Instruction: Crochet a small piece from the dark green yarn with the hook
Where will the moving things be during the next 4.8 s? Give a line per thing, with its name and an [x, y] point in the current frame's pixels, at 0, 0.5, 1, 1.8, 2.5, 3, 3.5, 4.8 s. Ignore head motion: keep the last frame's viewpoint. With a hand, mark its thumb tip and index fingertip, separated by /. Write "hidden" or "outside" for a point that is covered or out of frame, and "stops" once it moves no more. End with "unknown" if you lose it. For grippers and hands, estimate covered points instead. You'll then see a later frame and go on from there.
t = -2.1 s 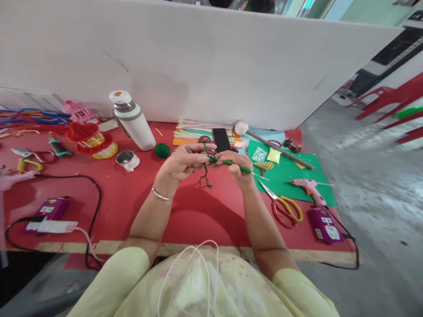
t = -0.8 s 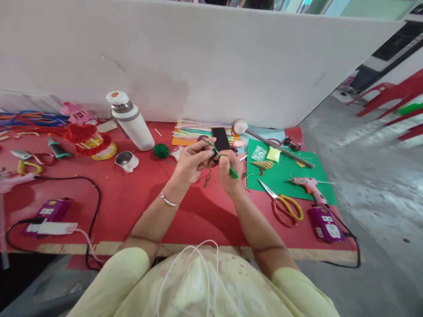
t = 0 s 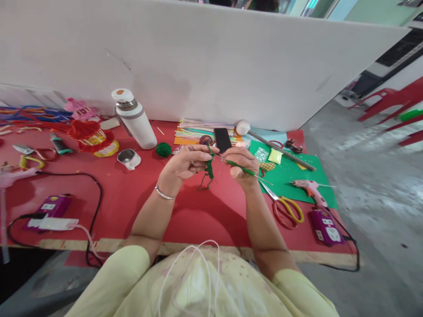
dark green crocheted yarn piece: [210, 168] [213, 167] [214, 167] [206, 171] [216, 160] [220, 155] [219, 167] [214, 165]
left hand: [212, 158]/[216, 152] [214, 158]/[218, 151] [214, 158]/[217, 152] [211, 162]/[211, 158] [217, 153]/[218, 154] [223, 155]/[224, 150] [222, 161]/[224, 147] [218, 160]/[218, 155]
right hand: [230, 175]/[220, 163] [222, 167]/[219, 162] [219, 171]/[219, 160] [225, 167]/[220, 168] [226, 149]/[217, 156] [236, 149]/[225, 158] [231, 148]/[224, 162] [227, 166]/[218, 167]

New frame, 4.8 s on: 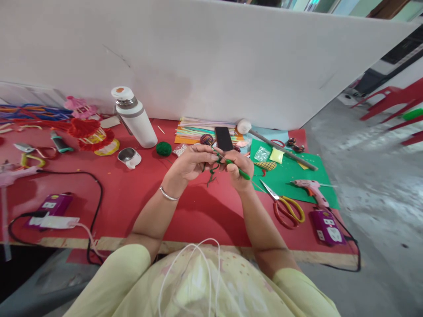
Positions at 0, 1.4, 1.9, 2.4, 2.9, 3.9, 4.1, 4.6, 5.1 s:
green-handled crochet hook: [237, 168] [247, 175] [238, 162] [242, 159] [250, 161] [242, 162] [242, 160] [244, 160] [242, 157]
dark green crocheted yarn piece: [215, 165] [201, 177] [212, 165] [213, 170] [223, 166] [220, 162] [221, 159] [220, 159] [221, 164]
left hand: [219, 159]/[219, 154] [206, 170]/[211, 171] [217, 156]/[216, 157] [221, 156]/[219, 161] [223, 151]/[222, 144] [223, 154]/[220, 143] [222, 153]/[219, 150] [221, 155]/[221, 139] [222, 165]/[227, 149]
right hand: [228, 166]/[219, 166] [226, 177]/[221, 175] [228, 153]/[219, 162] [227, 146]/[218, 163] [244, 147]/[233, 167] [241, 152]/[224, 160] [239, 148]/[225, 158] [242, 148]/[225, 160] [242, 143]/[230, 160]

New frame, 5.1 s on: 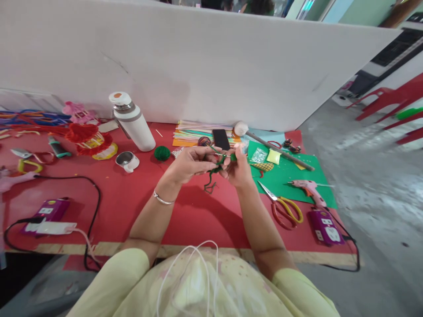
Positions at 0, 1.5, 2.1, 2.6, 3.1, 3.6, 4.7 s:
green-handled crochet hook: [238, 158] [246, 166] [227, 176] [234, 172] [241, 169] [233, 161] [228, 170]
dark green crocheted yarn piece: [217, 166] [221, 166] [214, 157] [209, 159] [212, 163] stops
left hand: [218, 167]/[222, 151] [213, 166]/[218, 156] [213, 157]/[215, 144] [206, 159]/[211, 149] [204, 161]/[208, 155] [215, 156]/[215, 149] [214, 157]/[216, 149]
right hand: [237, 145]/[226, 162] [228, 158]/[222, 171] [212, 164]/[213, 162] [217, 169]/[213, 163] [226, 164]/[217, 168] [232, 149]/[220, 162] [224, 173]/[216, 164]

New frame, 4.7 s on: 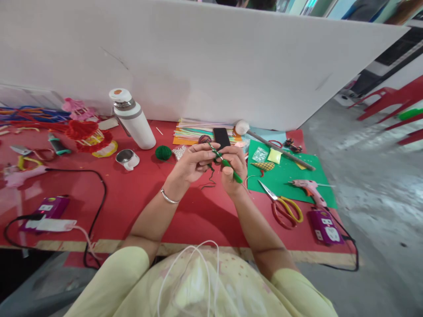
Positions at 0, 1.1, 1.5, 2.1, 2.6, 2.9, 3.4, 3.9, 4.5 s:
green-handled crochet hook: [230, 169] [232, 170] [239, 173] [238, 174] [234, 170] [233, 170] [235, 172] [238, 172] [244, 169]
dark green crocheted yarn piece: [215, 161] [210, 164] [210, 167] [212, 166] [213, 164] [216, 159] [213, 162] [208, 165] [208, 172]
left hand: [215, 156]/[217, 148] [206, 158]/[208, 152] [205, 161]/[210, 156] [210, 158]/[213, 151] [214, 157]/[216, 150] [218, 156]/[218, 151] [211, 158]/[213, 153] [206, 159]/[209, 154] [206, 169]/[212, 164]
right hand: [226, 172]/[217, 162] [217, 169]/[218, 161] [220, 171]/[217, 164] [220, 171]/[219, 163] [226, 164]/[217, 161] [226, 166]/[220, 160] [221, 175]/[220, 161] [219, 170]/[219, 161] [226, 169]/[220, 171]

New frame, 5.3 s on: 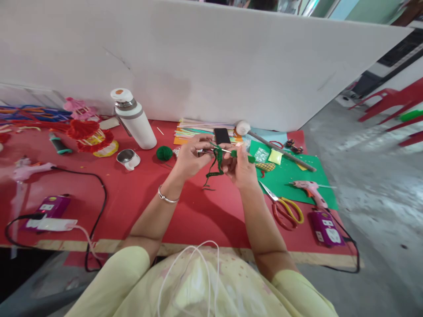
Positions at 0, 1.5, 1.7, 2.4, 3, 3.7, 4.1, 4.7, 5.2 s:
green-handled crochet hook: [243, 157] [232, 165] [234, 165] [229, 158] [238, 160] [244, 162] [241, 152] [230, 153] [228, 152]
dark green crocheted yarn piece: [218, 161] [216, 158] [214, 159] [205, 160] [208, 164] [206, 166] [212, 167] [206, 152] [204, 153]
left hand: [214, 155]/[216, 151] [220, 151]/[217, 139] [215, 155]/[216, 141] [202, 152]/[209, 141] [205, 156]/[212, 144] [204, 159]/[213, 148] [213, 159]/[218, 150] [209, 147]/[205, 148] [208, 150]/[210, 145]
right hand: [241, 142]/[227, 157] [227, 166]/[218, 160] [230, 169]/[218, 161] [214, 169]/[208, 153] [218, 168]/[212, 155] [222, 168]/[215, 161] [228, 149]/[219, 162] [221, 141]/[210, 156] [223, 143]/[214, 159]

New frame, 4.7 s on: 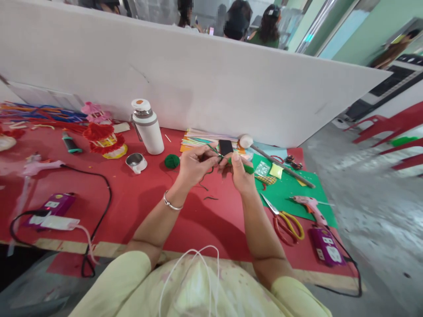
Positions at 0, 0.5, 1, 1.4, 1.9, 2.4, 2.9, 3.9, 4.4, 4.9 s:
green-handled crochet hook: [239, 165] [238, 163] [239, 162] [238, 164] [236, 163] [236, 166] [237, 166] [243, 171] [246, 174] [242, 169]
dark green crocheted yarn piece: [217, 162] [216, 163] [216, 165] [217, 163] [216, 163] [217, 164] [217, 164] [216, 173] [211, 176] [220, 173]
left hand: [220, 158]/[216, 158] [221, 161]/[221, 156] [220, 160]/[220, 155] [222, 162]/[221, 150] [223, 159]/[220, 149] [221, 156]/[219, 148] [221, 157]/[219, 147] [218, 162]/[221, 154] [214, 167]/[223, 162] [223, 163]/[224, 159]
right hand: [232, 153]/[220, 166] [234, 155]/[223, 168] [231, 152]/[225, 167] [230, 154]/[222, 168] [236, 150]/[223, 165] [244, 156]/[224, 165] [244, 154]/[224, 168] unknown

